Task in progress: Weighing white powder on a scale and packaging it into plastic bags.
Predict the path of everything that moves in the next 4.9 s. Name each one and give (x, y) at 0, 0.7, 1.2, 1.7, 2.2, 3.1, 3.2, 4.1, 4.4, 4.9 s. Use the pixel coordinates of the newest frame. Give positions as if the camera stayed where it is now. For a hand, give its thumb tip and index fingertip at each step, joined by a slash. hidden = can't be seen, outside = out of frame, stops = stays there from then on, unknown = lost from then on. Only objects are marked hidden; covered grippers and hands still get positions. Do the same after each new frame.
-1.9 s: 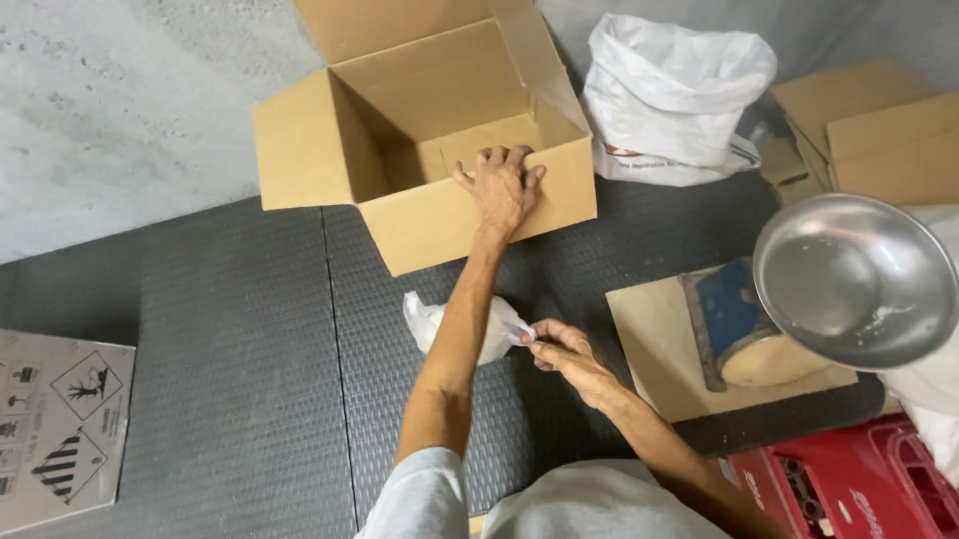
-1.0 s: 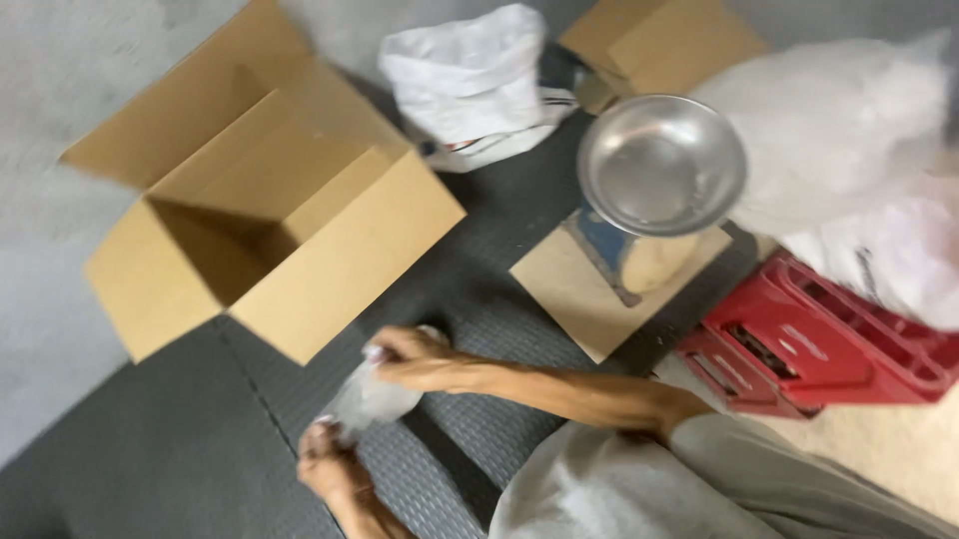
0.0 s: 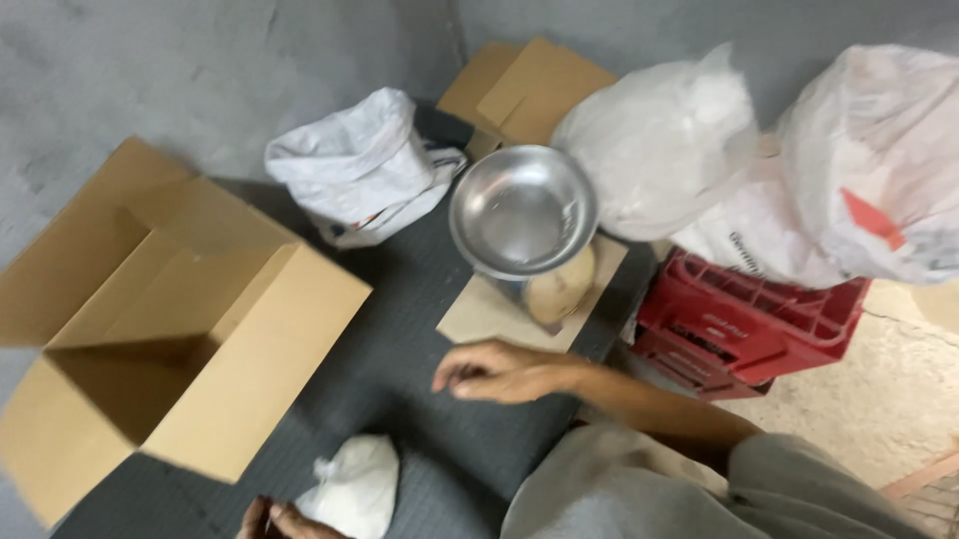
thin clear plastic bag: hidden hidden (723, 119) (722, 148) (682, 222) (570, 311) (569, 314) (499, 362) (475, 368) (449, 371)
left hand: (281, 494)/(271, 490) (665, 259)/(666, 247) (697, 172)/(638, 152) (666, 170)/(587, 156) (644, 226)/(619, 216) (522, 336)/(497, 324) (521, 364)/(499, 341) (435, 405)/(434, 392) (459, 406)/(444, 386) (461, 418)/(421, 405)
right hand: (461, 388)/(444, 384) (672, 138)/(676, 116) (762, 85)/(731, 75) (731, 129)/(703, 132) (695, 166)/(663, 169) (595, 301)/(575, 299) (591, 269)/(573, 273) (541, 296)/(523, 287) (519, 347)/(505, 347) (486, 329)/(443, 318)

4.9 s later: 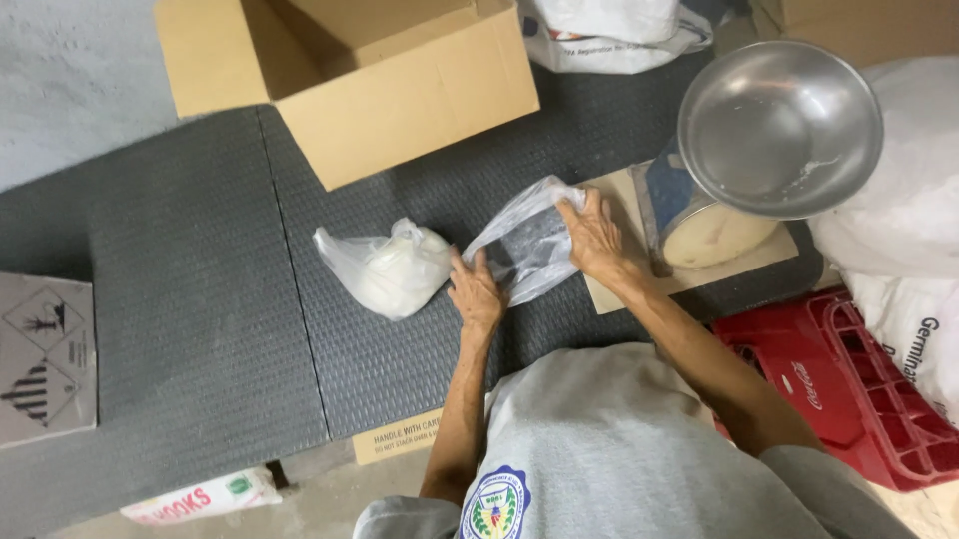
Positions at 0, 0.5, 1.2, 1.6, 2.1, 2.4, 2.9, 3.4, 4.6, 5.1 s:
thin clear plastic bag: (527, 243) (516, 236) (540, 240) (544, 248) (556, 266) stops
thin clear plastic bag: hidden hidden hidden hidden hidden hidden outside outside (914, 348) (798, 326)
left hand: (500, 286)/(479, 248) (504, 275)/(481, 242) (513, 269)/(505, 236) (531, 254)/(521, 243) (651, 304)/(672, 285) (758, 351)/(779, 343) (827, 335)/(839, 324) outside (873, 329)/(863, 301) (727, 267)/(738, 275)
right hand: (583, 237)/(558, 197) (555, 246)/(535, 234) (550, 285)/(542, 263) (569, 292)/(571, 254) (788, 296)/(787, 273) outside outside outside outside (876, 319)/(859, 312)

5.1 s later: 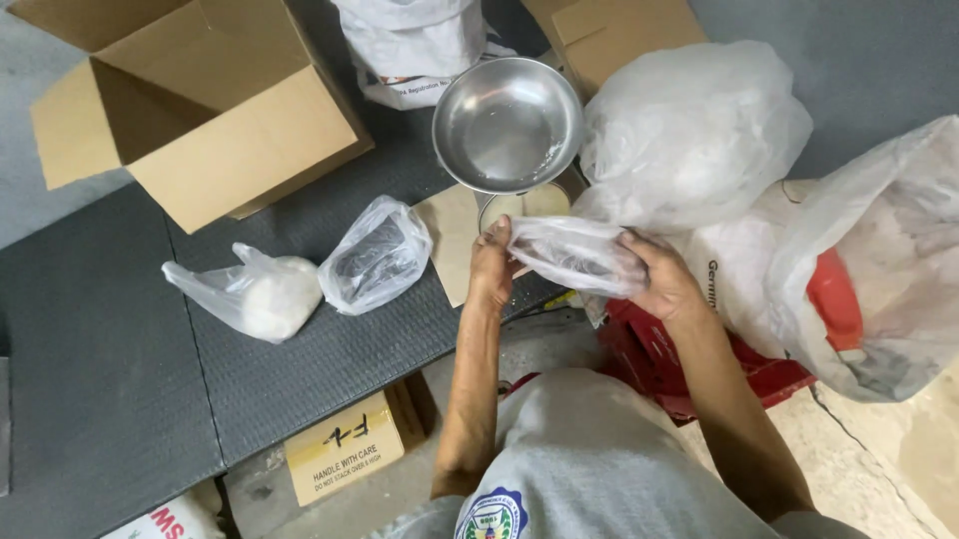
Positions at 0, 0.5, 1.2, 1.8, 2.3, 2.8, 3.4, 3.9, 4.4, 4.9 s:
thin clear plastic bag: (575, 255) (518, 263) (479, 264) (477, 270) (493, 256) (482, 252) (495, 266) (513, 260) (576, 274) (610, 282)
red plastic scoop: (835, 302) (835, 302) (835, 302) (835, 302) (835, 302) (835, 302) (835, 302) (835, 302) (835, 302) (800, 282)
left hand: (506, 216)/(521, 222) (452, 232)/(469, 235) (423, 254)/(434, 245) (419, 252)/(432, 243) (454, 278)/(455, 251) (440, 262)/(439, 236) (448, 276)/(459, 252) (473, 270)/(482, 249) (530, 264)/(535, 238) (604, 265)/(609, 248)
right hand: (627, 235)/(619, 234) (557, 234)/(540, 232) (527, 241)/(515, 244) (511, 275)/(515, 265) (550, 220)/(541, 219) (516, 268)/(510, 215) (528, 240)/(527, 228) (557, 278)/(557, 232) (691, 297)/(690, 271) (792, 316)/(794, 300)

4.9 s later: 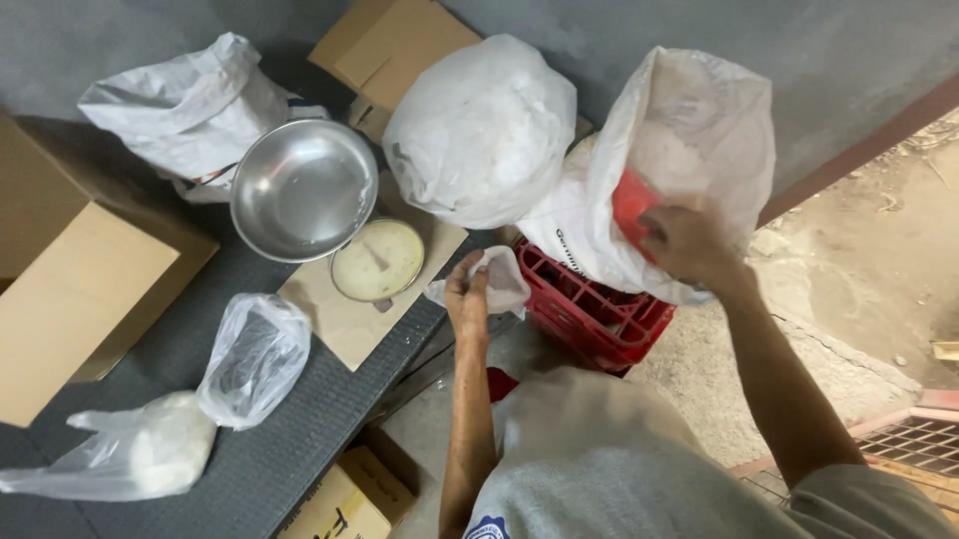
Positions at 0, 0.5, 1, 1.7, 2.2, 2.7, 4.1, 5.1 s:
thin clear plastic bag: (494, 281) (521, 261) (563, 284) (561, 285) (569, 280) (571, 272) (546, 239) (545, 206)
red plastic scoop: (637, 210) (636, 215) (697, 216) (680, 238) (728, 195) (718, 186) (657, 177) (662, 178)
left hand: (482, 270)/(480, 252) (611, 214)/(585, 191) (581, 228)/(583, 209) (582, 228)/(588, 208) (594, 217)/(582, 191) (591, 215)/(586, 186) (624, 202)/(603, 183) (628, 183)/(601, 166)
right hand: (645, 240)/(642, 226) (639, 244)/(655, 220) (713, 225)/(732, 205) (672, 266)/(712, 252) (713, 206)/(717, 180) (715, 208)/(730, 184) (660, 188)/(663, 157) (666, 189)/(691, 159)

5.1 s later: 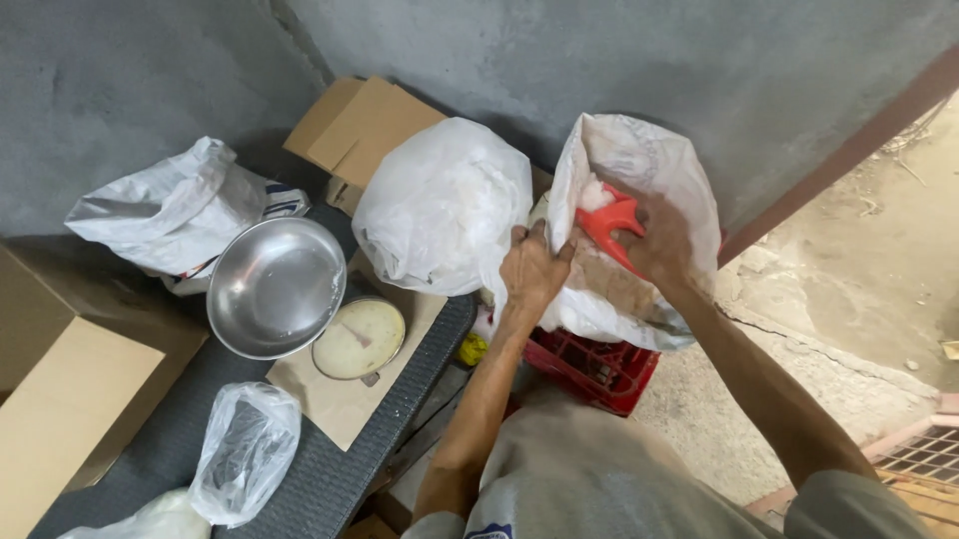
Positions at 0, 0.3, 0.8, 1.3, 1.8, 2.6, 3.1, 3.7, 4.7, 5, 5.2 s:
thin clear plastic bag: (496, 266) (495, 272) (538, 281) (509, 270) (508, 179) (646, 149) (507, 181) (303, 258) (297, 285) (294, 287) (288, 280)
red plastic scoop: (611, 225) (617, 246) (620, 264) (644, 255) (684, 254) (702, 246) (569, 222) (351, 260) (302, 262) (291, 262) (292, 264)
left hand: (571, 238)/(545, 223) (556, 219)/(542, 202) (533, 226)/(536, 203) (527, 239)/(500, 220) (477, 136)/(460, 149) (670, 152)/(656, 127) (484, 193)/(484, 165) (247, 261)/(284, 262) (248, 282)/(281, 287) (245, 279)/(278, 281) (235, 266)/(269, 272)
right hand: (615, 236)/(634, 205) (623, 263)/(646, 238) (624, 289)/(648, 275) (651, 280)/(680, 266) (695, 279)/(727, 266) (704, 260)/(737, 247) (579, 235)/(602, 213) (367, 269)/(380, 241) (307, 261)/(295, 253) (303, 255)/(287, 251) (305, 268)/(283, 257)

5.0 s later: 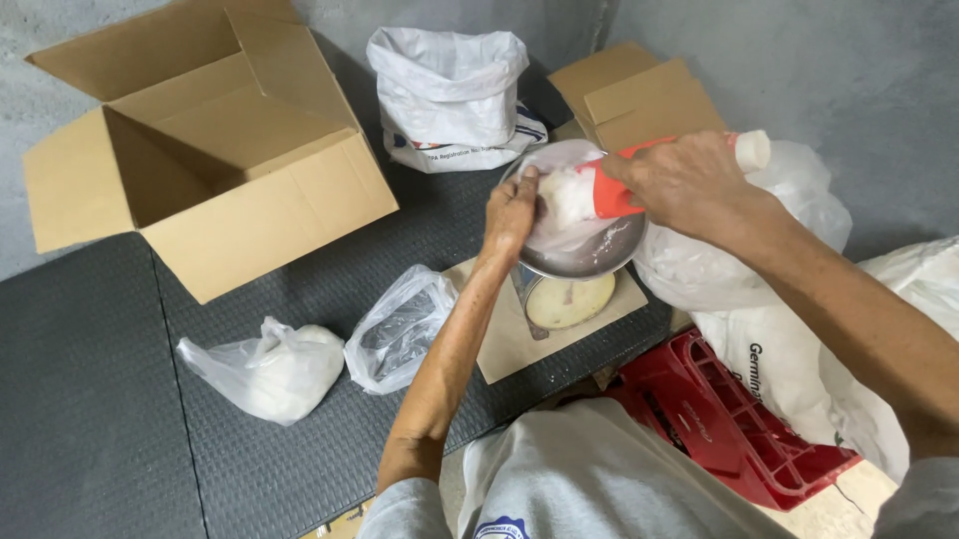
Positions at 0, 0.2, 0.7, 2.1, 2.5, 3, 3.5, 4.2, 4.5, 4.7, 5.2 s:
thin clear plastic bag: (563, 202) (559, 193) (549, 189) (570, 220) (621, 219) (605, 220) (607, 215) (592, 214) (583, 197) (584, 184) (563, 184)
red plastic scoop: (620, 183) (625, 185) (604, 182) (593, 178) (630, 170) (629, 190) (638, 177) (642, 174) (633, 175) (620, 178) (650, 185)
left hand: (532, 169)/(548, 187) (528, 151)/(543, 174) (529, 142)/(538, 156) (646, 225)/(646, 222) (685, 245)/(683, 225) (569, 197)/(545, 188) (571, 206)/(564, 194) (563, 217)/(562, 219) (556, 188)/(552, 177) (557, 168)/(550, 151) (519, 166)/(498, 133)
right hand: (641, 184)/(625, 171) (637, 196)/(620, 174) (622, 179)/(605, 166) (599, 153)/(598, 154) (641, 152)/(631, 149) (648, 174)/(641, 173) (662, 160)/(650, 162) (687, 158)/(656, 157) (665, 180)/(659, 160) (661, 173)/(639, 160) (677, 210)/(703, 193)

